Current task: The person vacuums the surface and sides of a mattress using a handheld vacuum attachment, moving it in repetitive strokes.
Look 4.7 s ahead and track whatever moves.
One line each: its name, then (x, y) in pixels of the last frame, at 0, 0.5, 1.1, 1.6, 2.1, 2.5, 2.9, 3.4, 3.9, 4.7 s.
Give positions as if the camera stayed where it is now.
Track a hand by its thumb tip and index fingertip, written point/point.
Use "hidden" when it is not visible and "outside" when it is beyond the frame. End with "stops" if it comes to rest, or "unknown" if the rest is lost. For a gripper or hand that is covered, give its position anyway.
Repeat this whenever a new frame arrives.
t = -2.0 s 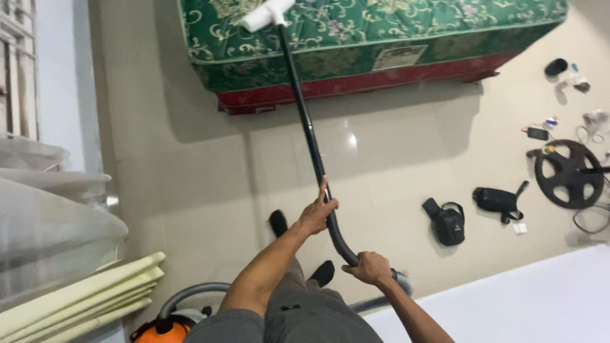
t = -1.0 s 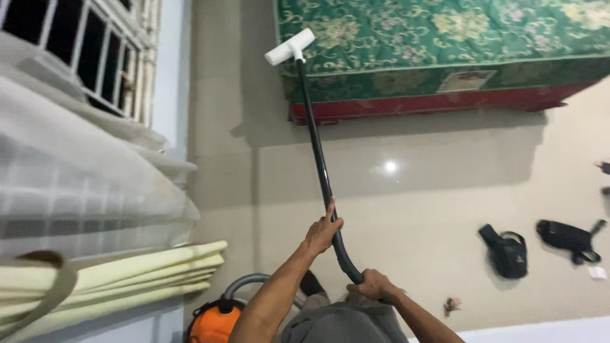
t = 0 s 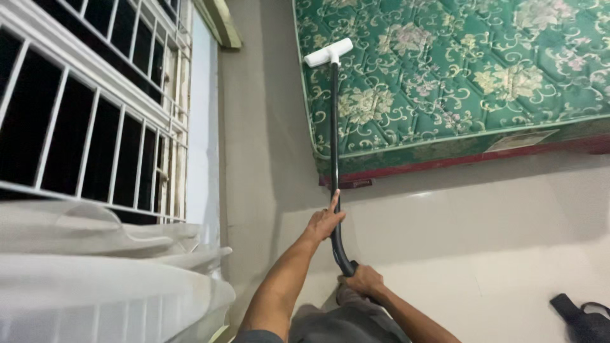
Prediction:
black vacuum wand with white nozzle and grey hose: (335, 152) (327, 106) (320, 64) (326, 108) (317, 151) (314, 123) (287, 73) (287, 98) (295, 193) (310, 121)
left hand: (335, 222)/(341, 217) (325, 177)/(334, 168) (309, 125)/(320, 119) (302, 176)/(314, 167) (279, 216)/(284, 214) (276, 182)/(284, 181) (261, 133)/(268, 133) (259, 157)/(267, 157) (251, 272)/(257, 272) (291, 187)/(295, 190)
right hand: (340, 277)/(353, 279) (334, 216)/(349, 224) (310, 151)/(321, 158) (294, 208)/(307, 214) (260, 265)/(270, 275) (247, 220)/(258, 228) (241, 167)/(253, 175) (242, 197)/(255, 203) (225, 332)/(237, 340) (273, 243)/(282, 246)

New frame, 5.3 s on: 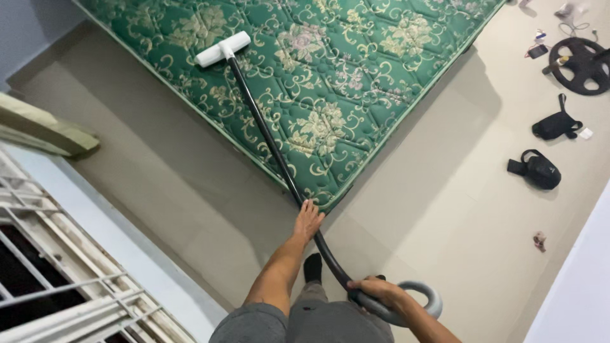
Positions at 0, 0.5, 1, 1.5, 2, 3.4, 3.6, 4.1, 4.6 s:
black vacuum wand with white nozzle and grey hose: (276, 156) (318, 188) (346, 232) (300, 234) (296, 269) (284, 196) (286, 194) (356, 219) (370, 228)
left hand: (321, 220)/(321, 216) (358, 236)/(361, 230) (375, 275)/(383, 269) (337, 301)/(346, 284) outside/(349, 342) (348, 254)/(345, 238) (346, 251)/(347, 236) (425, 265)/(417, 259) (437, 274)/(425, 269)
right hand: (352, 284)/(356, 297) (423, 313)/(406, 302) outside outside outside (375, 291)/(375, 285) (380, 294)/(379, 289) (482, 335)/(481, 332) (492, 342)/(492, 342)

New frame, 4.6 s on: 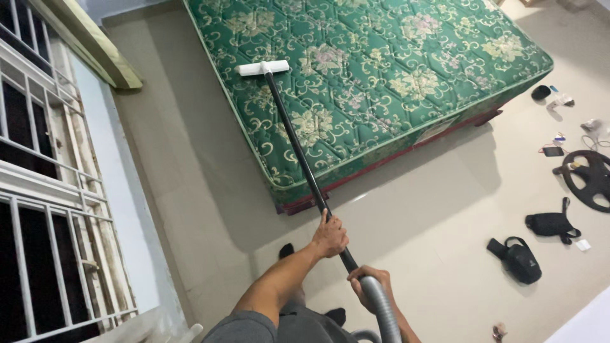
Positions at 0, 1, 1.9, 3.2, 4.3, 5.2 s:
black vacuum wand with white nozzle and grey hose: (302, 162) (296, 106) (327, 152) (300, 196) (308, 188) (320, 162)
left hand: (347, 238)/(340, 234) (330, 149)/(325, 148) (354, 190)/(343, 193) (337, 242)/(331, 233) (344, 231)/(336, 225) (344, 197)/(324, 177)
right hand: (352, 278)/(352, 277) (351, 179)/(355, 184) (393, 279)/(385, 258) (355, 323)/outside (385, 291)/(375, 324) (387, 244)/(379, 275)

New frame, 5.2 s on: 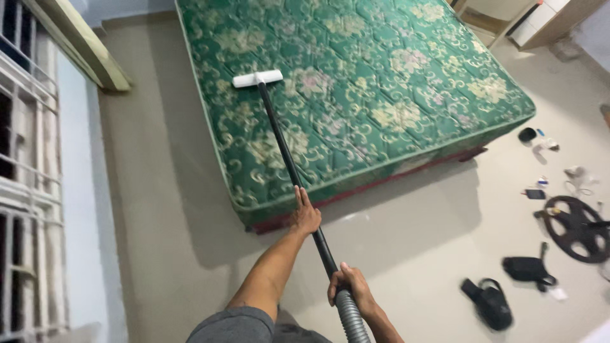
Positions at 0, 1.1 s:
black vacuum wand with white nozzle and grey hose: (293, 171) (369, 195)
left hand: (317, 210)/(299, 187) (389, 237)/(369, 210)
right hand: (346, 263)/(335, 295) (449, 292)/(437, 327)

